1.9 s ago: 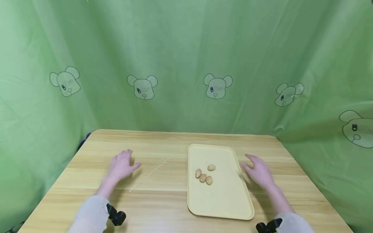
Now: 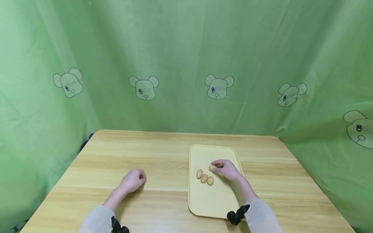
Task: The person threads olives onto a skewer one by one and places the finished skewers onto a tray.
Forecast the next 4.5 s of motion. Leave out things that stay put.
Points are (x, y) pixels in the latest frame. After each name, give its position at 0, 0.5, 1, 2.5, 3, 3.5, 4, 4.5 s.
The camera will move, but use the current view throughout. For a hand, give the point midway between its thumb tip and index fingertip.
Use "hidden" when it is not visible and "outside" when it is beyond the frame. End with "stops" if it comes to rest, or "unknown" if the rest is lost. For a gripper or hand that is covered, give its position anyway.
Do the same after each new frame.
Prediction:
thin wooden skewer: (161, 174) (160, 174) (157, 171) (183, 170) (184, 172) (184, 173) stops
tan olive: (213, 168) (213, 168) (214, 167) (219, 166) (219, 168) (221, 170) (218, 170) (215, 171)
left hand: (156, 179) (155, 179) (154, 175) (171, 173) stops
right hand: (220, 165) (221, 165) (222, 165) (227, 165) (227, 169) (229, 170) (226, 169) (223, 170)

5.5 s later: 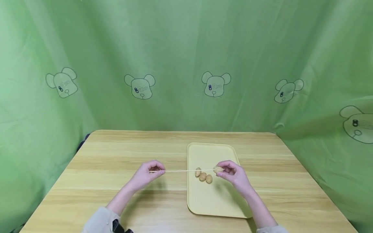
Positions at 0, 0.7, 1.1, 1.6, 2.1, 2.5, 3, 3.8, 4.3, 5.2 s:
thin wooden skewer: (186, 171) (185, 168) (186, 167) (187, 166) (190, 165) (194, 166) (195, 166) stops
tan olive: (218, 170) (216, 168) (215, 165) (211, 165) (210, 165) (208, 165) (205, 165) (200, 167) (198, 168) (195, 169)
left hand: (175, 170) (172, 168) (172, 167) (174, 167) (177, 167) (179, 167) (181, 167) (184, 167) (185, 168) (182, 168)
right hand: (227, 169) (225, 168) (223, 166) (220, 165) (219, 165) (216, 165) (214, 165) (209, 167) (207, 168) (204, 169)

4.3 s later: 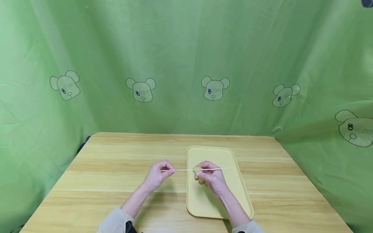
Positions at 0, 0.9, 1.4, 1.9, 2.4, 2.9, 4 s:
thin wooden skewer: (196, 170) (195, 171) (194, 171) (194, 171) (194, 170) (188, 164) (185, 168)
tan olive: (198, 170) (195, 171) (192, 171) (191, 171) (192, 171) (186, 166) (184, 168)
left hand: (184, 170) (181, 170) (181, 171) (181, 171) (182, 171) (176, 167) (175, 170)
right hand: (206, 170) (203, 171) (201, 172) (199, 172) (201, 171) (218, 166) (217, 176)

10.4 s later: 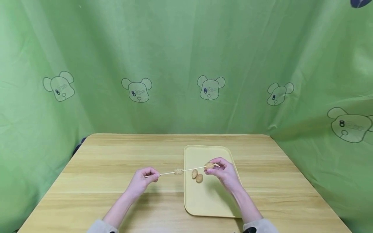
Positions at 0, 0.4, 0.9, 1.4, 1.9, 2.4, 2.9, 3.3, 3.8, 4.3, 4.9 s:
tan olive: (209, 166) (207, 167) (206, 168) (209, 170) (207, 168) (206, 169) (205, 170) (204, 170) (202, 170) (201, 170) (199, 170)
right hand: (218, 166) (215, 167) (215, 168) (217, 169) (215, 167) (213, 168) (213, 170) (212, 169) (210, 170) (209, 170) (207, 170)

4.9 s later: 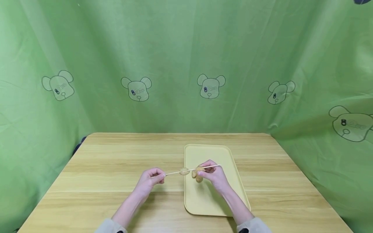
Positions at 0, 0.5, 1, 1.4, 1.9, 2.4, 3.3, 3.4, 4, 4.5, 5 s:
tan olive: (184, 172) (184, 172) (184, 172) (185, 172) (186, 172) (186, 171) (179, 169) (178, 169) stops
tan olive: (199, 170) (197, 170) (196, 170) (196, 171) (197, 171) (197, 170) (189, 168) stops

